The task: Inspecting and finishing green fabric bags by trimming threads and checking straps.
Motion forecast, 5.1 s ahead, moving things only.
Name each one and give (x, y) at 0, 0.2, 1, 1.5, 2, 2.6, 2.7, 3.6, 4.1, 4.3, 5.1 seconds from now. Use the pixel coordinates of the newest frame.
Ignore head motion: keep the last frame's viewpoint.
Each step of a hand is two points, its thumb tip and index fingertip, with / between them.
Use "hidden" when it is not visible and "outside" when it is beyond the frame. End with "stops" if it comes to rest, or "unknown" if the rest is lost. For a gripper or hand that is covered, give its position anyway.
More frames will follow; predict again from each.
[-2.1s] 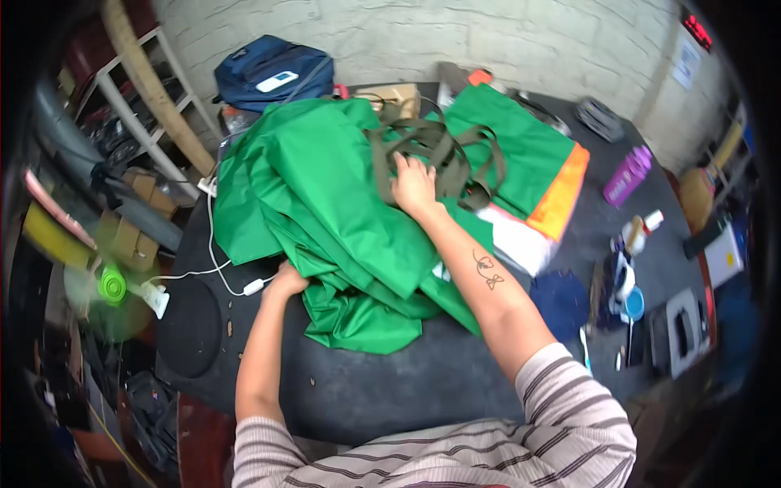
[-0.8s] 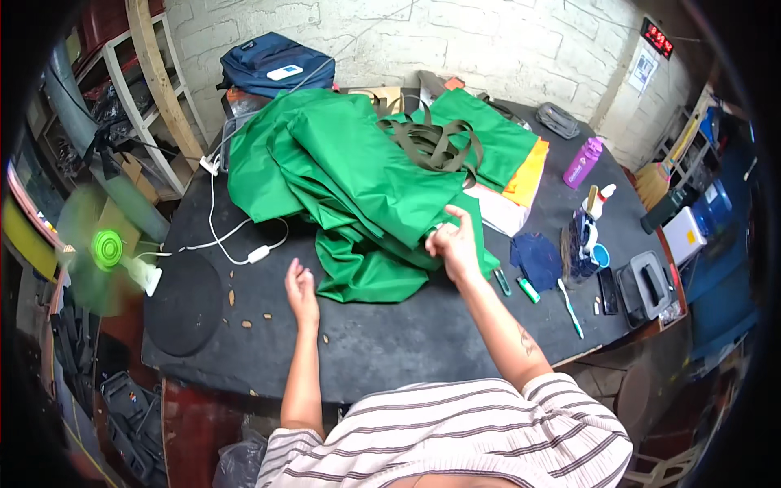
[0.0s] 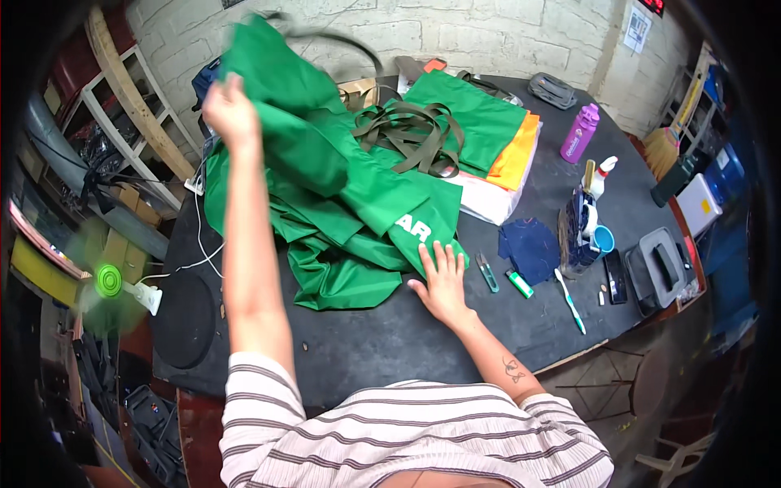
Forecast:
green tote bag with olive straps: (287, 110) (253, 112) (309, 213) (309, 213) (309, 213) (309, 213) (309, 213) (308, 209) (307, 209) (305, 207) (295, 196)
teal thread snips: (487, 273) (487, 273) (487, 273) (487, 273) (487, 273) (511, 270) (509, 266) (420, 268) (427, 255) (405, 250) (406, 255)
left hand: (234, 72)/(233, 82) outside (385, 277)/(387, 281) outside (413, 443)/(464, 415) (394, 296)/(399, 284) (399, 293)/(405, 272) (391, 270)/(389, 265) (393, 268)/(389, 262) (373, 255)/(370, 247) (388, 255)/(383, 224)
right hand: (412, 283)/(424, 246) (399, 284)/(414, 248) (433, 234)/(437, 228) (434, 239)/(436, 234) (497, 254)/(498, 250) (520, 280)/(521, 276) (518, 271)/(514, 268) (406, 269)/(410, 264) (414, 262)/(421, 243) (392, 257)/(397, 240) (384, 273)/(383, 250)

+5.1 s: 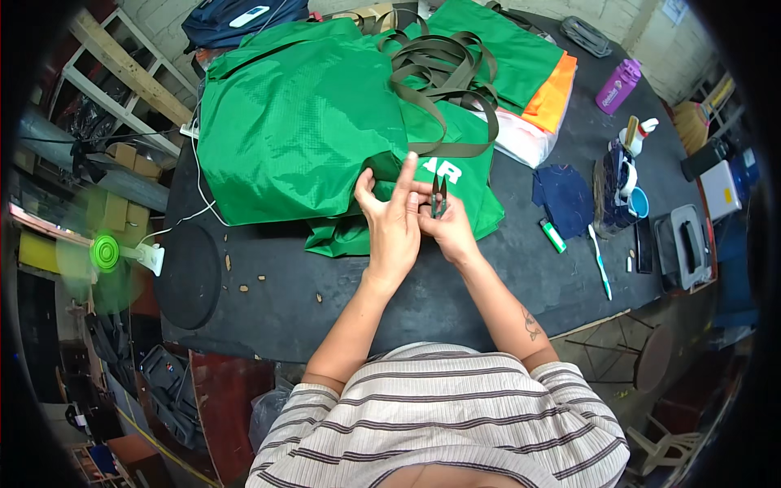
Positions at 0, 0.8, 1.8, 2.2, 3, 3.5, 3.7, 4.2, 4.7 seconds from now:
teal thread snips: (438, 198) (432, 209) (423, 216) (512, 235) (510, 263) stops
green lighter: (553, 235) (553, 235) (553, 235) (553, 235) (449, 214) (413, 209) (418, 210) (435, 196) (431, 188)
left hand: (416, 196)/(411, 160) (391, 196)/(347, 164) (383, 187)/(349, 164) (385, 193)/(367, 167) (375, 196)/(393, 178) (377, 195)/(404, 193) (375, 193)/(403, 191) (375, 195)/(400, 189) (370, 194)/(389, 180)
right hand: (409, 215)/(408, 189) (419, 216)/(425, 198) (413, 214)/(419, 201) (500, 231)/(505, 222) (461, 225)/(458, 208) (407, 208)/(419, 201) (410, 209)/(419, 201) (426, 196)/(444, 186) (424, 189)/(439, 179)

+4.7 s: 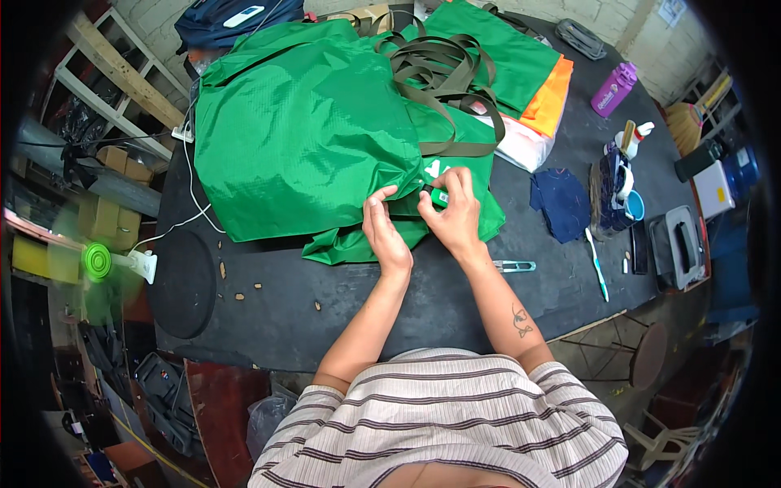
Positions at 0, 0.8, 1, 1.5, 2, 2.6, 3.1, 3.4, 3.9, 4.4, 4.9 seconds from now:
green tote bag with olive straps: (303, 139) (306, 140) (301, 136) (280, 116) (289, 128) (358, 147) (362, 159) (354, 150) (355, 143) (365, 147) (358, 146)
green lighter: (438, 196) (437, 225) (468, 190) (437, 132) (413, 75) (460, 3) (473, 49) (482, 175) (502, 167) (530, 234) (483, 223)
left hand: (370, 200)/(389, 185) (375, 195)/(364, 175) (410, 202)/(382, 184) (277, 221)/(232, 190) (300, 194)/(307, 176) (322, 240)/(318, 234) (366, 116)/(388, 81) (380, 113)/(385, 86) (448, 189)/(457, 178) (465, 182)/(479, 184) (456, 166)/(490, 193)
right hand: (425, 195)/(440, 184) (429, 226)/(441, 215) (440, 197)/(456, 185) (409, 163)/(424, 139) (391, 24)/(383, 64) outside/(438, 15) (442, 53)/(461, 41) (462, 179)/(474, 164) (495, 167)/(501, 168) (518, 227)/(524, 226) (468, 218)/(482, 213)

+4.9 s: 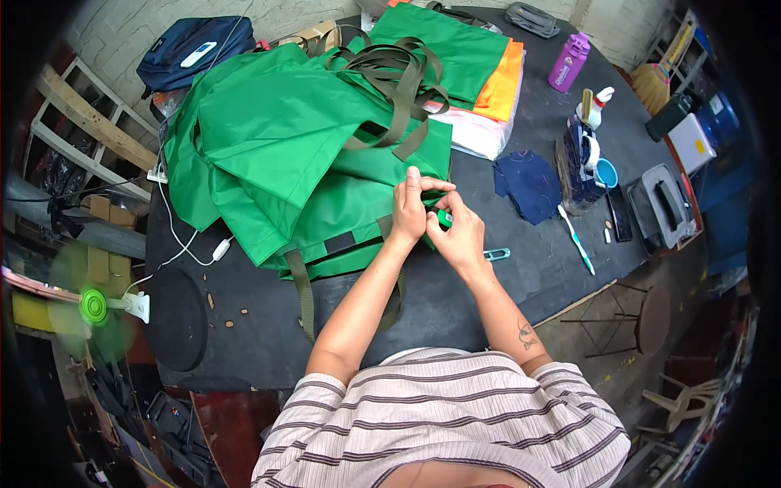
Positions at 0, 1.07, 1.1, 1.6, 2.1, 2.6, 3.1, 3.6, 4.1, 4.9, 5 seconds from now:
left hand: (408, 167)/(449, 188) (421, 172)/(444, 191) (421, 172)/(445, 192) (420, 174)/(445, 193) (418, 174)/(447, 190) (422, 176)/(447, 193) (421, 177)/(446, 194) (408, 177)/(446, 194) (410, 176)/(446, 193) (415, 176)/(443, 181) (417, 176)/(443, 180)
right hand: (431, 215)/(444, 208) (434, 214)/(447, 208) (434, 215)/(447, 208) (432, 217)/(445, 210) (432, 218)/(445, 210) (431, 217)/(446, 210) (430, 217)/(445, 210) (427, 224)/(444, 216) (428, 221)/(442, 214) (432, 212)/(447, 208) (444, 207)/(457, 206)

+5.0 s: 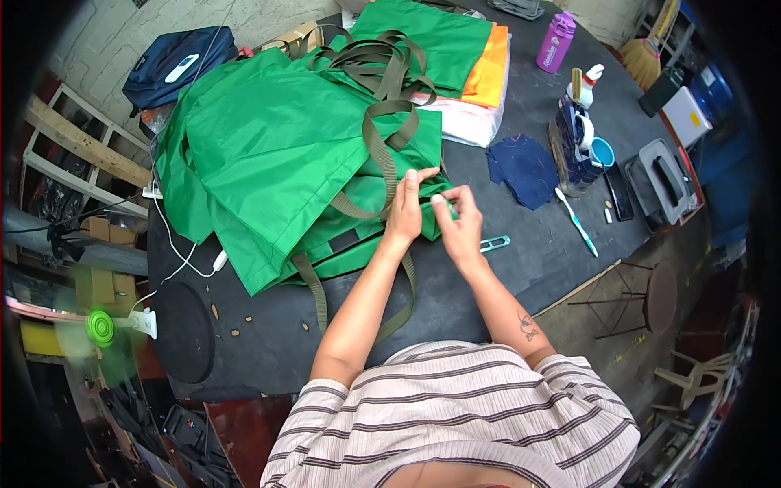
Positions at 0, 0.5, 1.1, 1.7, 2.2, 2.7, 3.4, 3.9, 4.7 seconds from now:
teal thread snips: (492, 244) (481, 247) (469, 190) (461, 188) (462, 187) (469, 194) (465, 198) (460, 178) (440, 172)
green lighter: (449, 210) (519, 226) stops
left hand: (408, 170)/(435, 172) (433, 183)/(447, 163) stops
right hand: (439, 199)/(452, 197) (485, 253)/(494, 235) (463, 195)/(472, 184) (453, 190)/(463, 182) (457, 188)/(465, 183) (455, 196)/(464, 183) (456, 200)/(461, 196) (446, 188)/(452, 178) (429, 180)/(439, 167)

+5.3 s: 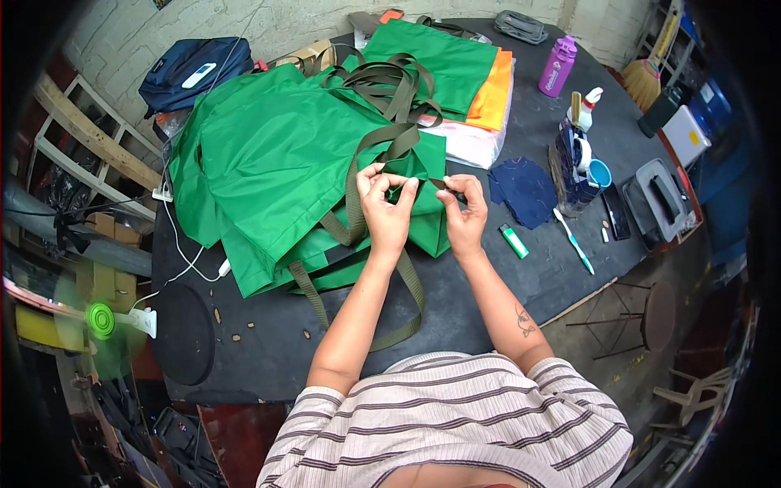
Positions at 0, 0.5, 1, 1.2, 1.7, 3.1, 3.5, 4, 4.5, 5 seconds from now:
green tote bag with olive straps: (305, 174) (311, 176) (313, 174) (312, 172) (309, 175) (303, 180) (314, 185) (310, 198) (321, 197) (294, 83)
teal thread snips: (449, 190) (485, 251) stops
green lighter: (514, 242) (514, 242) (508, 221) (465, 228) (463, 228) (492, 219) (506, 227) stops
left hand: (415, 182)/(406, 186) (437, 208)/(438, 193) (436, 201)/(433, 183) (421, 192)/(421, 178) (412, 189)/(417, 186) (429, 256)/(429, 235) (334, 291)/(328, 291) (301, 333)/(305, 309) (213, 172)/(199, 157) (95, 93)/(125, 76)
right hand: (439, 193)/(448, 185) (492, 237)/(506, 224) (503, 224)/(506, 217) (455, 225)/(463, 219) (454, 223)/(463, 218) (481, 208)/(496, 210) (421, 214)/(423, 187) (420, 203)/(423, 195) (371, 123)/(386, 107) outside

